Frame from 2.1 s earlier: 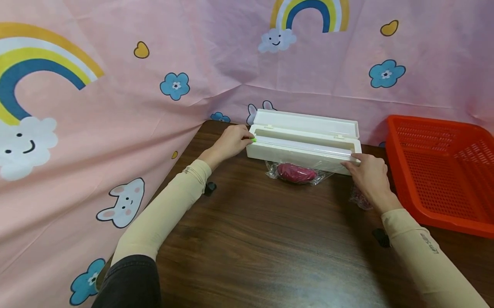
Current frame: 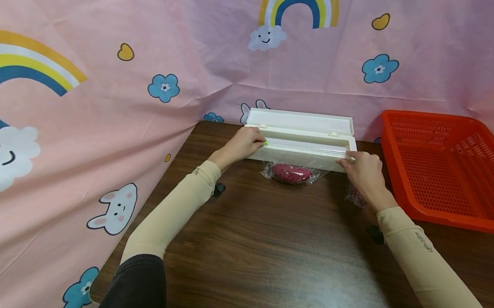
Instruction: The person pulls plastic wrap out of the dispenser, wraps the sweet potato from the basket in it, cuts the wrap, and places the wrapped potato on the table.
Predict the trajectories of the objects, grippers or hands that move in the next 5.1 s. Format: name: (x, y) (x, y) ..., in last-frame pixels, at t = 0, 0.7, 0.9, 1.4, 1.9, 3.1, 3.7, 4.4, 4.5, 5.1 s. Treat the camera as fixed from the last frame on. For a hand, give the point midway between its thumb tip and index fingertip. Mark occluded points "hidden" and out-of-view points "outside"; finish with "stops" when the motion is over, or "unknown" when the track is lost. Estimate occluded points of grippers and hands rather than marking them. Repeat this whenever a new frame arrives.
green slide cutter: (266, 143) (268, 143) (271, 144) (284, 144) (292, 146) hidden hidden hidden hidden hidden
left hand: (258, 144) (261, 143) (265, 144) (277, 145) (284, 146) (314, 152) (320, 153) (334, 153) (336, 154) (339, 153)

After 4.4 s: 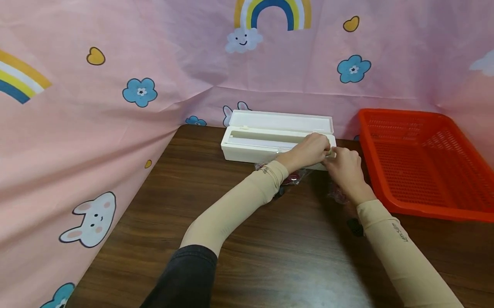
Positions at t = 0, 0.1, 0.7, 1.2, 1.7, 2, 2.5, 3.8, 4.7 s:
purple sweet potato in plastic wrap: (292, 178) (292, 178) (292, 178) (292, 178) (292, 178) (292, 178) (273, 187) (269, 182) (270, 183)
left hand: (314, 153) (315, 153) (319, 152) (298, 136) (268, 153) (270, 164) (268, 167) (259, 185) (259, 177)
right hand: (320, 159) (321, 158) (322, 158) (316, 157) (308, 157) (297, 166) (268, 181) (267, 177) (278, 170)

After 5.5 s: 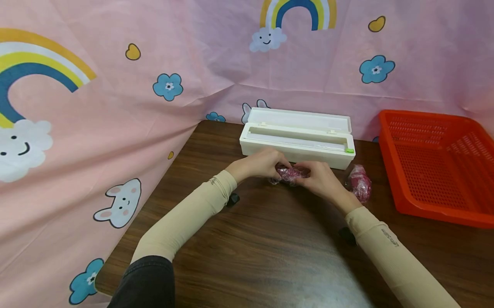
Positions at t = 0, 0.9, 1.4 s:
purple sweet potato in plastic wrap: (290, 175) (321, 176) (332, 175)
left hand: (278, 174) (286, 176) (290, 186)
right hand: (286, 173) (317, 181) (327, 181)

